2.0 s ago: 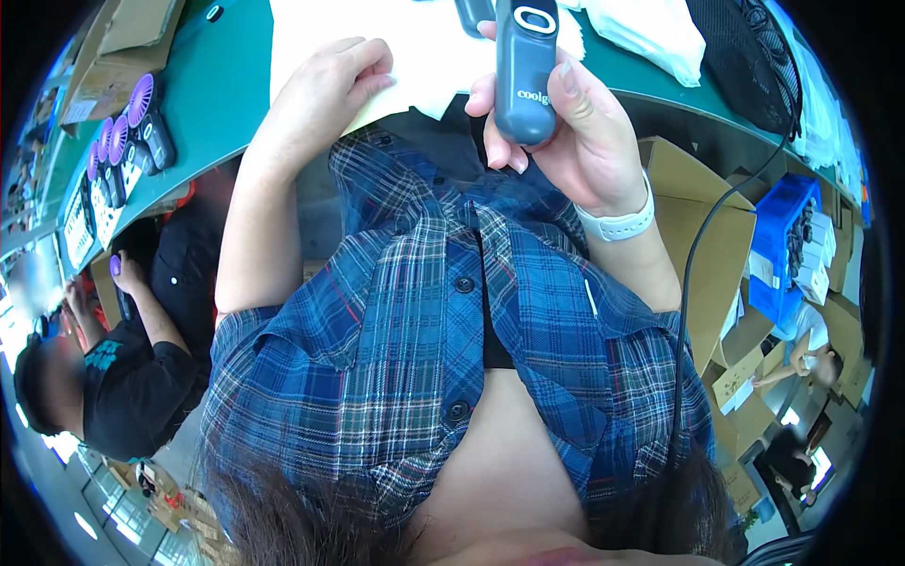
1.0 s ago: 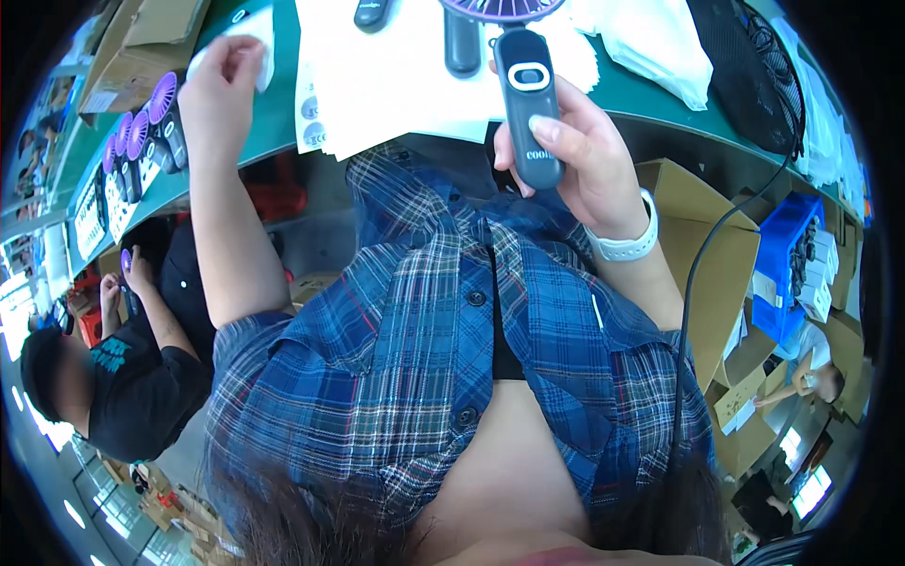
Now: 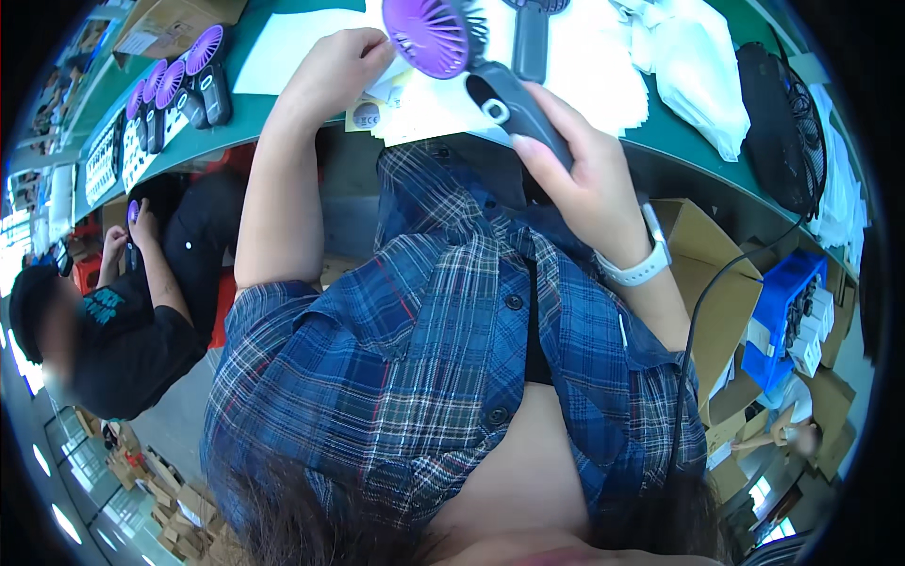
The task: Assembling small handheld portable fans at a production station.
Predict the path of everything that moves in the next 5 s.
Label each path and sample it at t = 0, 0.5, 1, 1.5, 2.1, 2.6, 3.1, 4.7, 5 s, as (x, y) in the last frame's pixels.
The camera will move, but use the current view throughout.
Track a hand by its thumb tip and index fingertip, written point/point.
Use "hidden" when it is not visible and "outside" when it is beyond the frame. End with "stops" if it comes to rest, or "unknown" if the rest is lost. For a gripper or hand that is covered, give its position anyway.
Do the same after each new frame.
purple and dark grey handheld fan: (478, 78) (404, 76) (405, 82) (401, 76) (392, 62) (398, 57) hidden hidden hidden
purple and dark grey handheld fan: (448, 6) (448, 6) (448, 6) (448, 6) (448, 6) (448, 6) hidden outside outside
purple and dark grey handheld fan: (533, 17) (533, 17) (533, 17) (533, 17) (533, 17) (533, 17) hidden (532, 14) outside
white plastic sleeve bag: (300, 51) (296, 54) (295, 42) (319, 27) (279, 59) (295, 8) (587, 94) hidden hidden
left hand: (390, 51)/(384, 45) (339, 57)/(341, 34) (325, 64)/(327, 55) (307, 26)/(313, 27) (315, 42)/(324, 50) (353, 55)/(356, 51) (561, 245)/(584, 245) (523, 40)/(470, 2) (473, 1)/outside
right hand: (523, 140)/(524, 84) (455, 117)/(447, 69) (460, 123)/(448, 75) (455, 118)/(449, 68) (444, 97)/(435, 50) (446, 99)/(439, 44) (607, 132)/(633, 90) (630, 264)/(628, 271) (616, 206)/(616, 213)

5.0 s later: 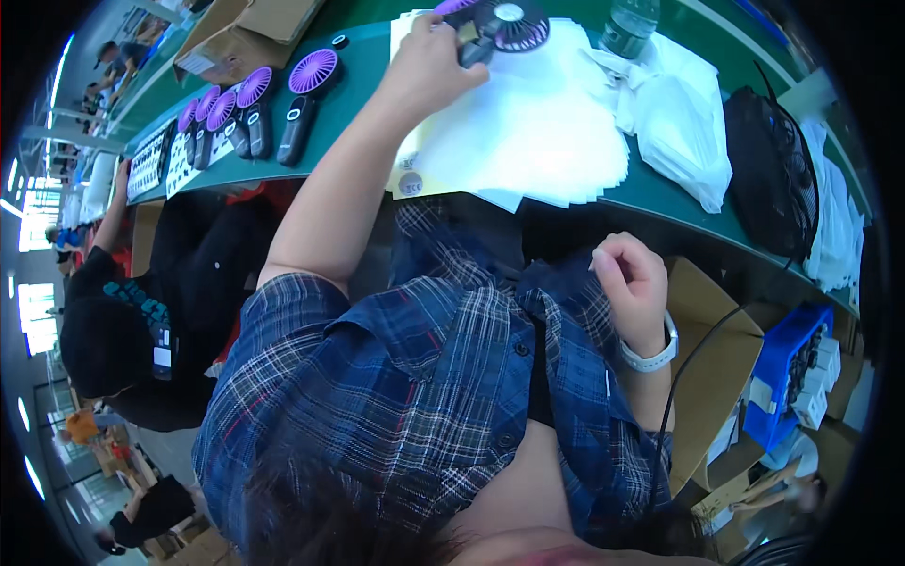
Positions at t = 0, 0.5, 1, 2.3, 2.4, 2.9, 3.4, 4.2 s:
purple and dark grey handheld fan: (305, 99) (305, 99) (296, 110) (408, 124) (415, 118) (452, 152) (446, 157) (603, 161)
purple and dark grey handheld fan: (460, 23) (349, 41) (344, 47) stops
purple and dark grey handheld fan: (492, 40) (380, 48) (364, 70) stops
stack of white plastic bags: (530, 125) (530, 125) (559, 109) (572, 127) stops
round silver CE sticker: hidden hidden hidden (504, 63) (506, 62) (467, 93) (485, 101) hidden
left hand: (482, 71)/(446, 52) (376, 79)/(350, 67) (316, 126)/(285, 110) (351, 148)/(412, 125) (360, 138)/(418, 119) (389, 164)/(445, 151) (386, 167)/(444, 158) (569, 204)/(570, 145)
right hand: (591, 260)/(592, 267) (617, 170)/(613, 161) (537, 150)/(514, 116) (501, 54)/(510, 54) (508, 54)/(516, 48) (531, 95)/(537, 84) (502, 98)/(514, 95) (591, 180)/(595, 145)

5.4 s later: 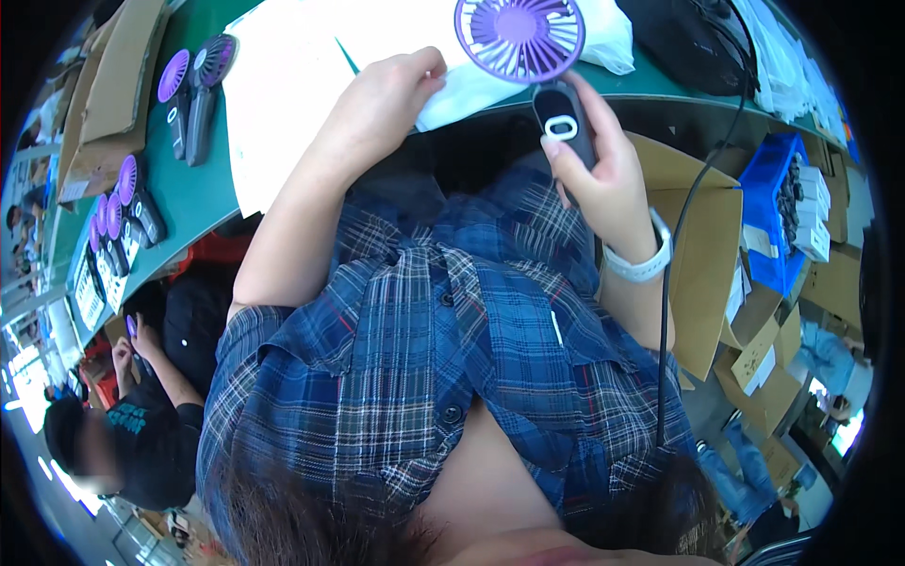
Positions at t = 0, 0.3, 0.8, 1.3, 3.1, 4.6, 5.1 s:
purple and dark grey handheld fan: (547, 85) (520, 97) (507, 100) (501, 99) hidden hidden hidden
purple and dark grey handheld fan: (137, 201) (137, 201) (137, 201) (137, 201) (137, 201) (141, 177) (257, 127)
white plastic sleeve bag: (455, 78) (443, 86) (448, 91) (438, 71) hidden hidden hidden
left hand: (443, 84)/(427, 83) (442, 79)/(436, 79) (439, 72)/(433, 78) (419, 45)/(394, 8) (174, 179)/(145, 184) (163, 189)/(130, 204) (222, 178)/(271, 143)
right hand: (549, 142)/(550, 80) (535, 149)/(543, 97) (538, 154)/(548, 98) (532, 154)/(532, 98) (588, 233)/(581, 239) (313, 28)/(321, 24) (337, 40)/(348, 30)

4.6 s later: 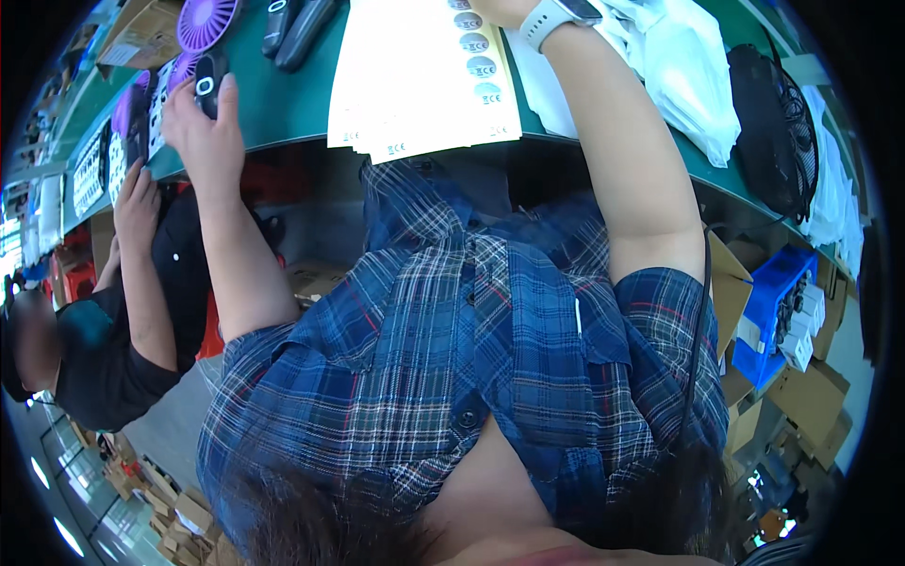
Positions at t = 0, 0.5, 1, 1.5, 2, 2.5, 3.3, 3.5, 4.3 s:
purple and dark grey handheld fan: (208, 59) (413, 67) (520, 150) (528, 154) (603, 133) (713, 158) (693, 172) (696, 169) (661, 168)
round silver CE sticker: hidden (517, 22) (602, 109) (593, 102) hidden hidden hidden hidden hidden
left hand: (231, 81)/(184, 84) (349, 91)/(411, 81) (441, 140)/(504, 150) (447, 147)/(504, 153) (535, 212)/(561, 133) (584, 110)/(590, 77) (567, 86)/(543, 76) (564, 95)/(545, 87) (570, 91)/(560, 81)
right hand: outside (532, 23)/(540, 19) (622, 102)/(639, 98) (619, 100)/(634, 105) (666, 115)/(648, 92) (725, 191)/(693, 145) (685, 160)/(684, 147) (694, 176)/(683, 148) (646, 203)/(672, 170)

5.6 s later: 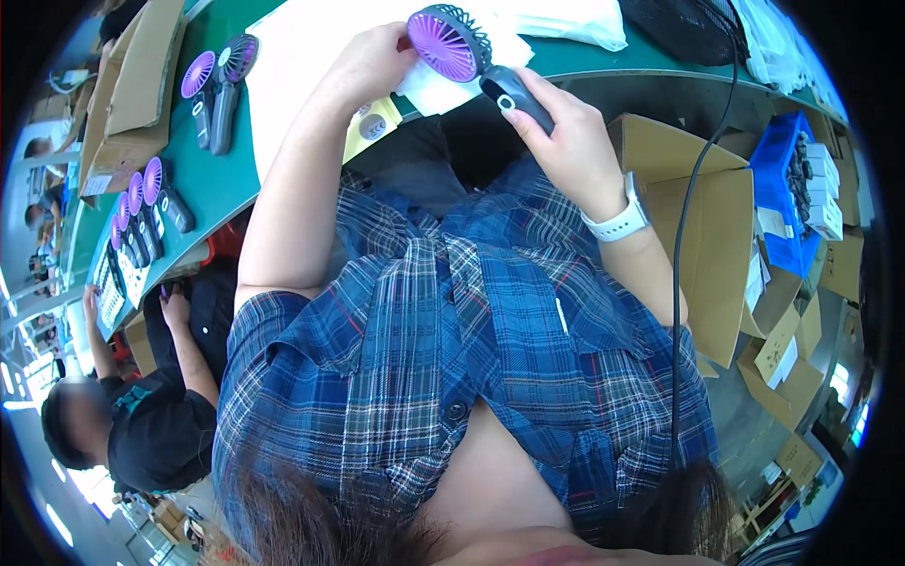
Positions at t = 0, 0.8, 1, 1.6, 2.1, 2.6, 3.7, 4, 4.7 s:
purple and dark grey handheld fan: (491, 79) (513, 56) hidden hidden hidden hidden hidden hidden hidden
purple and dark grey handheld fan: (163, 195) (163, 195) (163, 195) (163, 195) (163, 195) hidden (158, 188) (199, 134) (339, 124)
white plastic sleeve bag: (438, 78) (467, 23) (460, 44) (625, 151) (593, 213) hidden hidden hidden hidden
round silver CE sticker: hidden hidden hidden hidden hidden hidden (342, 56) (348, 56) (409, 52)
left hand: (416, 44)/(412, 46) (435, 76)/(450, 66) (507, 136)/(528, 126) (511, 225)/(527, 218) (480, 182)/(490, 175) (183, 153)/(181, 156) (172, 191)/(167, 198) (184, 161)/(218, 127) (300, 146)/(377, 129)
right hand: (513, 110)/(518, 71) (545, 101)/(521, 52) (504, 108)/(550, 32) (694, 194)/(658, 163) (607, 228)/(599, 239) (629, 201)/(625, 207) (338, 45)/(338, 43) (351, 52)/(356, 45) (415, 38)/(425, 29)

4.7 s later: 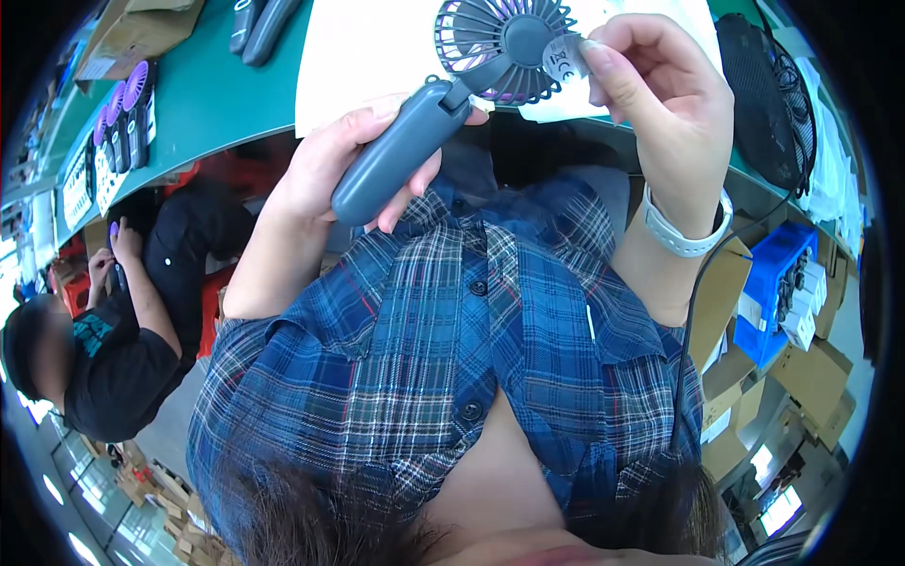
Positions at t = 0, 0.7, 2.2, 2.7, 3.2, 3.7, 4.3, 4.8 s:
purple and dark grey handheld fan: (457, 96) (475, 110) (473, 136) (484, 72) (702, 141) (733, 171) (677, 134) (645, 137)
white plastic sleeve bag: hidden hidden hidden hidden hidden (567, 66) (557, 71) (537, 74)
round silver CE sticker: (564, 58) (547, 64) (537, 83) (537, 23) hidden hidden hidden hidden
left hand: (383, 95)/(471, 110) (394, 105)/(481, 123) (400, 137)/(465, 134) (418, 104)/(479, 90) (580, 114)/(584, 82) (538, 56)/(535, 49) (540, 60)/(537, 53) (542, 66)/(530, 56)
right hand: (581, 49)/(595, 46) (570, 55)/(582, 50) (583, 109)/(581, 104) (574, 153)/(576, 135) (674, 147)/(615, 111) (705, 169)/(641, 114) (652, 171)/(639, 124) (629, 176)/(637, 131)

